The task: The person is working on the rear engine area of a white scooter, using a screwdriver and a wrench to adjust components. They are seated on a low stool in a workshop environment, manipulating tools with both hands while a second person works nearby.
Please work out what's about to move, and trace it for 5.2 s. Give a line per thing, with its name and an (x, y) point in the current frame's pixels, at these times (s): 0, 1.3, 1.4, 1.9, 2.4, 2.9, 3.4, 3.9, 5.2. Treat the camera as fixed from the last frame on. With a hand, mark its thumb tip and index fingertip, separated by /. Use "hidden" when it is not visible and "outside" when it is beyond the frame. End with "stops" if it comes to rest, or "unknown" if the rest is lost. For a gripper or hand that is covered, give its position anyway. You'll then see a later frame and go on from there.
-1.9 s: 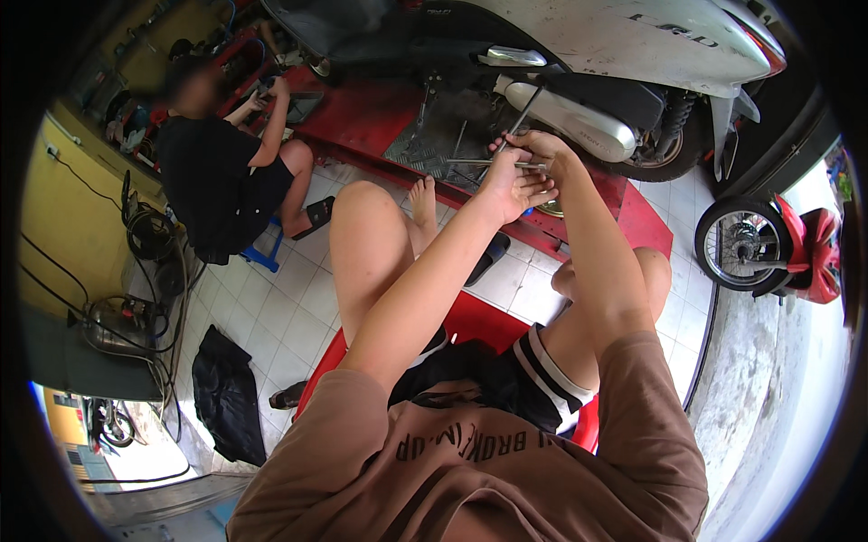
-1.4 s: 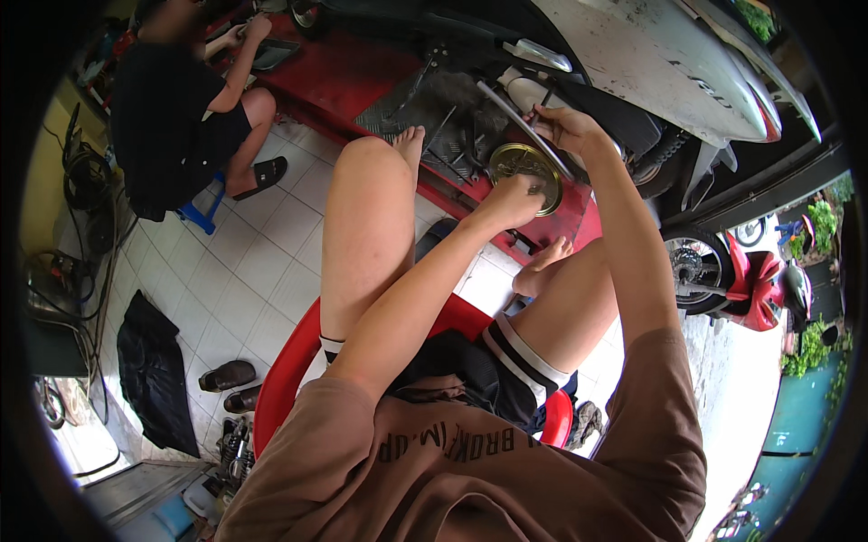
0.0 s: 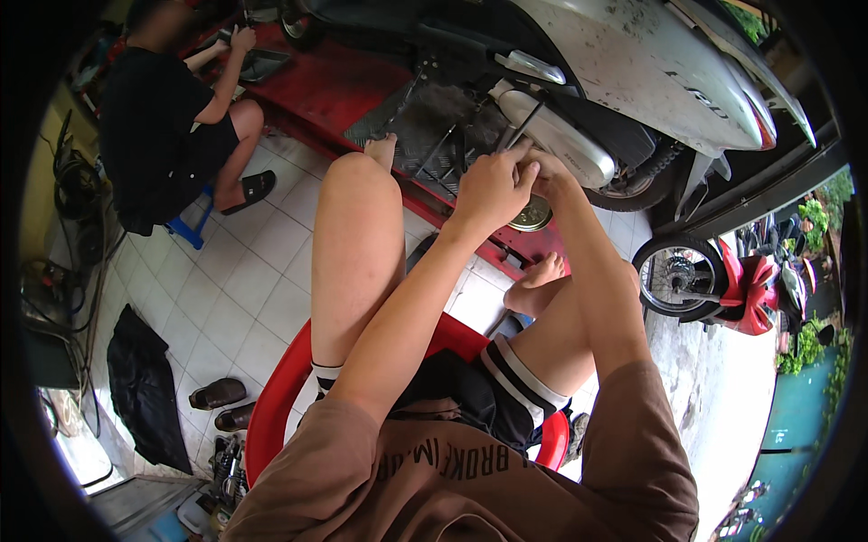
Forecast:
left hand: (529, 166)/(518, 163) (511, 171)/(498, 182) (514, 171)/(501, 184) (493, 159)/(479, 138) (500, 175)/(482, 135) (506, 177)/(488, 143) (531, 169)/(523, 156) (528, 170)/(512, 166) (530, 174)/(515, 148)
right hand: (505, 149)/(499, 152) (514, 130)/(506, 133) (513, 131)/(505, 134) (513, 132)/(508, 137) (518, 129)/(511, 134) (518, 126)/(510, 134) (506, 149)/(500, 151) (521, 134)/(512, 138) (528, 123)/(521, 126)

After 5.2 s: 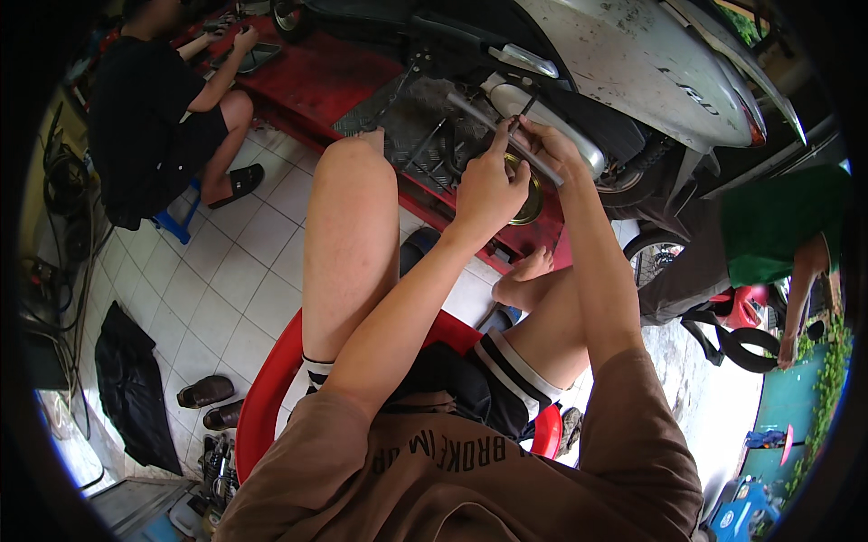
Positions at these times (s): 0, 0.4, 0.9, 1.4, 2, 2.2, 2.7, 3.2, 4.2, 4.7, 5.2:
metal T-handle socket wrench: (513, 130) (522, 128) (509, 129) (533, 159) (575, 234) (589, 237) (589, 235) (592, 202) (579, 179) (545, 172) (542, 158)
small metal bolt: hidden hidden hidden hidden hidden (525, 102) (503, 195) hidden hidden hidden hidden
left hand: (525, 164)/(511, 139) (526, 191)/(504, 150) (530, 166)/(514, 135) (431, 77)/(448, 86) (531, 94)/(522, 86) (535, 100)/(527, 104) (509, 195)/(500, 190) (560, 236)/(556, 238) (556, 202)/(577, 166) (536, 191)/(523, 184) (548, 150)/(544, 181)
right hand: (522, 116)/(515, 119) (526, 116)/(518, 118) (521, 116)/(514, 118) (540, 142)/(532, 143) (597, 247)/(592, 249) (601, 244)/(606, 257) (612, 248)/(609, 250) (607, 209)/(604, 219) (571, 181)/(575, 179) (549, 158)/(540, 159) (554, 170)/(542, 174)

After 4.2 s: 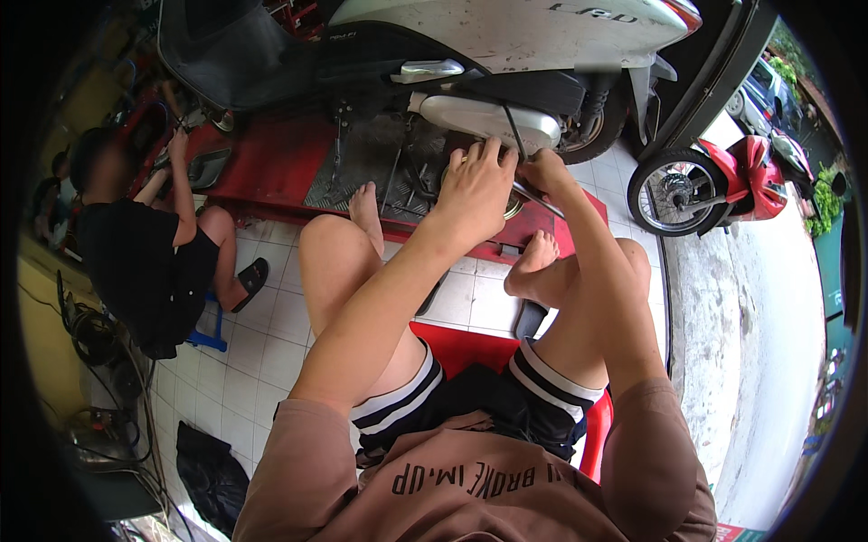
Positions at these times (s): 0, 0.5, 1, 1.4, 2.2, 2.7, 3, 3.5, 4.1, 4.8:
metal T-handle socket wrench: (522, 157) (488, 167) (477, 156) (475, 159) (473, 167) (485, 147) (487, 152) (486, 163) (484, 150) (482, 159)
left hand: (502, 197)/(504, 152) (486, 191)/(471, 189) (478, 146)/(488, 178) (484, 149)/(522, 166) (508, 220)/(502, 193) (490, 209)/(488, 164) (475, 192)/(462, 204) (479, 185)/(455, 165) (498, 209)/(487, 190) (516, 216)/(489, 173)
right hand: (522, 160)/(526, 154) (487, 151)/(480, 155) (495, 161)/(486, 171) (481, 162)/(468, 159) (477, 157)/(468, 166) (490, 142)/(478, 146) (494, 142)/(479, 144) (495, 149)/(481, 154) (496, 142)/(482, 148) (488, 144)/(475, 147)

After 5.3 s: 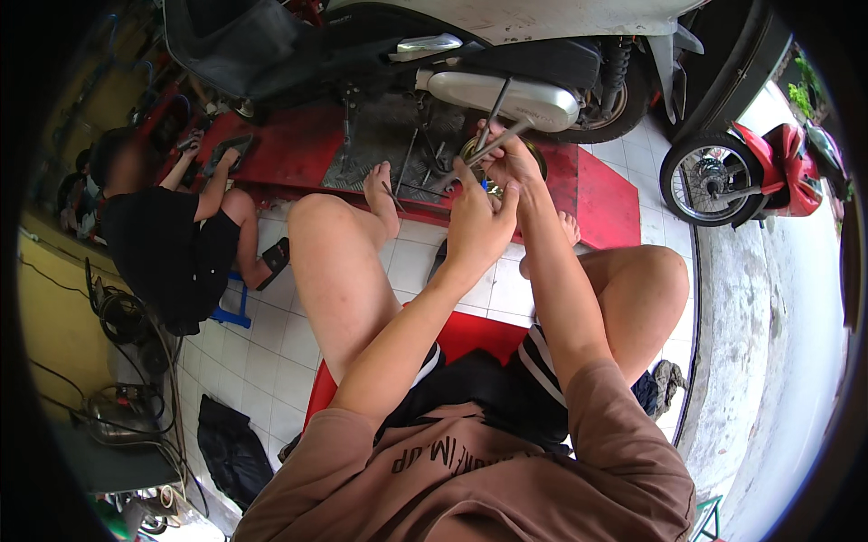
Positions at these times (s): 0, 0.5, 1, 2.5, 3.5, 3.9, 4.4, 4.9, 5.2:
metal T-handle socket wrench: (486, 138) (497, 145) (492, 141) (493, 122) (495, 139) (496, 127) (493, 138) (504, 144) (487, 128)
left hand: (514, 191)/(474, 159) (529, 215)/(500, 174) (505, 184)/(457, 139) (517, 193)/(487, 137) (515, 203)/(501, 158) (523, 198)/(494, 142) (512, 205)/(502, 163) (519, 173)/(511, 169) (505, 152)/(510, 164)
right hand: (494, 120)/(482, 123) (508, 120)/(496, 123) (507, 120)/(495, 124) (507, 117)/(495, 121) (508, 117)/(496, 119) (504, 117)/(492, 121) (509, 115)/(498, 119) (513, 112)/(501, 122) (497, 118)/(497, 130)

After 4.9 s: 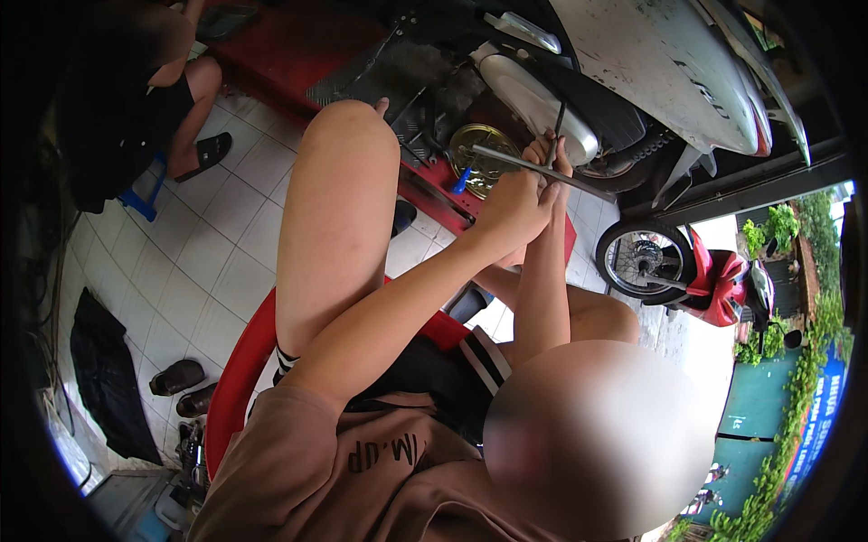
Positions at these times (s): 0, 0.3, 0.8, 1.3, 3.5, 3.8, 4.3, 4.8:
metal T-handle socket wrench: (548, 160) (536, 136) (565, 145) (563, 168) (557, 185) (553, 196) (547, 209) (585, 200)
left hand: (556, 194)/(545, 186) (556, 171)/(547, 181) (551, 167)/(545, 174) (563, 198)/(555, 205) (522, 174)/(529, 196) (573, 206)/(559, 238) (555, 205)/(546, 221) (581, 211)/(569, 215)
right hand: (565, 136)/(551, 138) (541, 130)/(534, 140) (567, 112)/(562, 116) (566, 109)/(569, 108) (565, 115)/(570, 111) (568, 146)/(565, 145) (566, 159)/(562, 160) (577, 191)/(571, 190)

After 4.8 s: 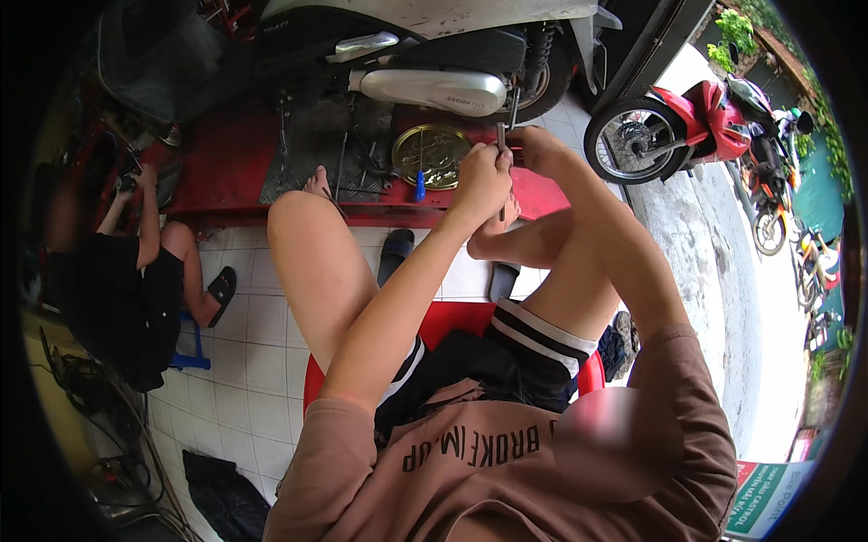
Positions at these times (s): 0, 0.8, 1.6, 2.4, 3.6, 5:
metal T-handle socket wrench: (507, 135) (516, 141) (513, 142) (510, 158) (524, 145) (514, 140)
left hand: (502, 148)/(497, 159) (525, 163)/(520, 162) (524, 160)/(516, 165) (484, 159)/(495, 176) (510, 182)/(501, 188) (492, 175)/(474, 153)
right hand: (501, 132)/(497, 134) (498, 134)/(497, 140) (499, 137)/(498, 139) (512, 167)/(514, 179) (551, 122)/(548, 132) (519, 132)/(506, 134)

